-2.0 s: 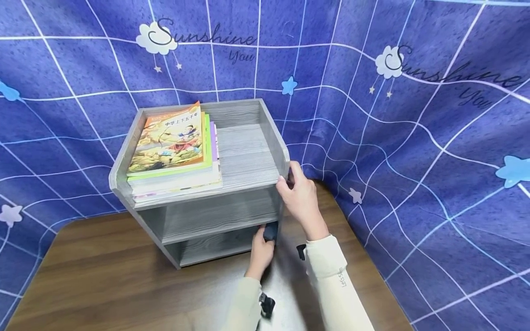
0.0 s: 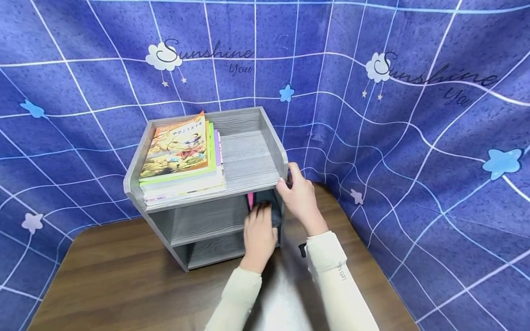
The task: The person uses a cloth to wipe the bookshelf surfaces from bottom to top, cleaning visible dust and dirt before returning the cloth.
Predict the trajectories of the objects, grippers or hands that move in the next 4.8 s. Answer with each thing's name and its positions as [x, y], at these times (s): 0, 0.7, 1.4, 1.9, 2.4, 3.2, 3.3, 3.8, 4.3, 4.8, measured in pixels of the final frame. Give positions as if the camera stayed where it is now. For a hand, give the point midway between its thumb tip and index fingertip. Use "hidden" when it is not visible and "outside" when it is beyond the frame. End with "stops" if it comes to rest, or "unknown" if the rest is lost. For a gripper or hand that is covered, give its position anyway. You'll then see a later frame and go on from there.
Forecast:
dark gray-blue and pink cloth: [265, 203] [245, 206] [188, 216] [266, 200] [221, 210] [239, 205] [253, 203] [253, 205] [189, 215] [219, 210]
left hand: [265, 216] [245, 221] [194, 230] [266, 218] [224, 227] [243, 218] [257, 217] [253, 223] [195, 230] [229, 219]

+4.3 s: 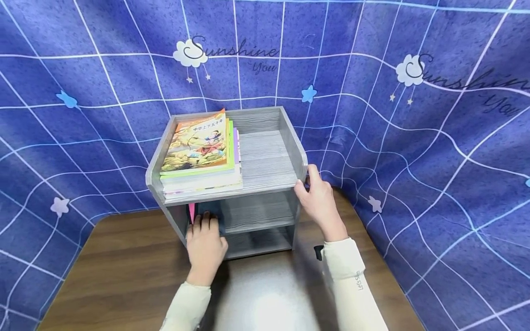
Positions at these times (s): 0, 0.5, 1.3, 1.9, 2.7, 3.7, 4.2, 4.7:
dark gray-blue and pink cloth: [205, 211] [235, 207] [268, 203] [291, 200] [293, 204] [290, 199] [293, 207] [290, 204]
left hand: [211, 226] [244, 218] [272, 215] [287, 195] [291, 200] [291, 196] [290, 205] [287, 201]
right hand: [295, 178] [296, 179] [292, 148] stops

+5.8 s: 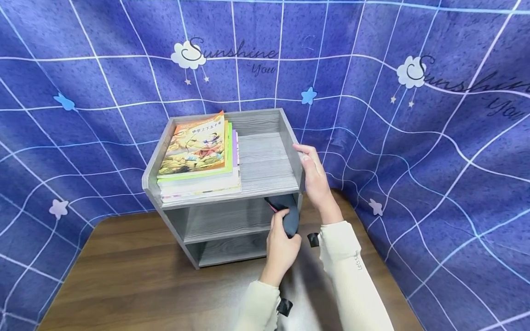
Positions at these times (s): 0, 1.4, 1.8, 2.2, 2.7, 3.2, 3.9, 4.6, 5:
dark gray-blue and pink cloth: [286, 211] [279, 207] [280, 202] [253, 206] [189, 215] [203, 214] [280, 204] [217, 212] [188, 218]
left hand: [286, 220] [273, 202] [270, 194] [240, 199] [179, 205] [193, 204] [271, 195] [205, 206] [173, 208]

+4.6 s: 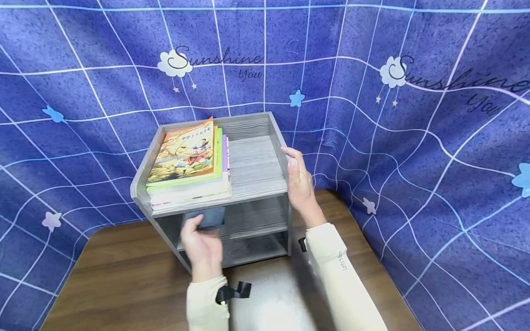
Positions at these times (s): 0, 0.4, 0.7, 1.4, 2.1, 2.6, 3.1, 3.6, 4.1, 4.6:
dark gray-blue and pink cloth: [207, 217] [178, 224] [189, 221] [270, 209] [198, 221] [195, 221] [271, 210] [229, 215] [181, 224] [235, 215]
left hand: [195, 212] [163, 215] [177, 212] [261, 201] [185, 211] [183, 212] [260, 203] [217, 211] [168, 214] [227, 210]

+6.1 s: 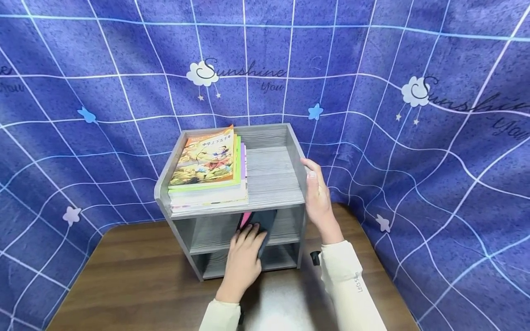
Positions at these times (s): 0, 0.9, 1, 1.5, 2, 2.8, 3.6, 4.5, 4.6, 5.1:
dark gray-blue and pink cloth: [258, 226] [253, 234] [253, 234] [253, 234] [251, 229] [247, 228] [194, 229] [186, 227] stops
left hand: [253, 241] [165, 176] [164, 177] stops
right hand: [302, 166] [302, 166] [301, 166] [295, 206] [235, 244] [233, 226] [189, 227] [176, 225] [175, 228] [179, 225]

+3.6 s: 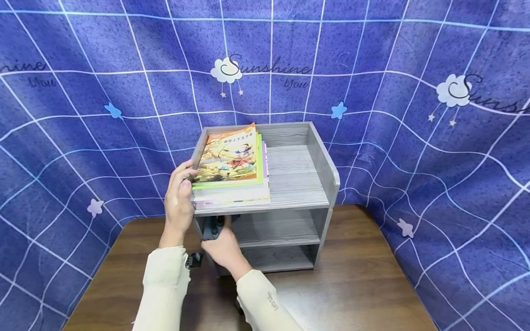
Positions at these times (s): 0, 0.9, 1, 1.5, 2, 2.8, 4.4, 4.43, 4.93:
right hand: [209, 224] [197, 221] [196, 225] [200, 222] [201, 229] [203, 227] [208, 231] [208, 229] [207, 234]

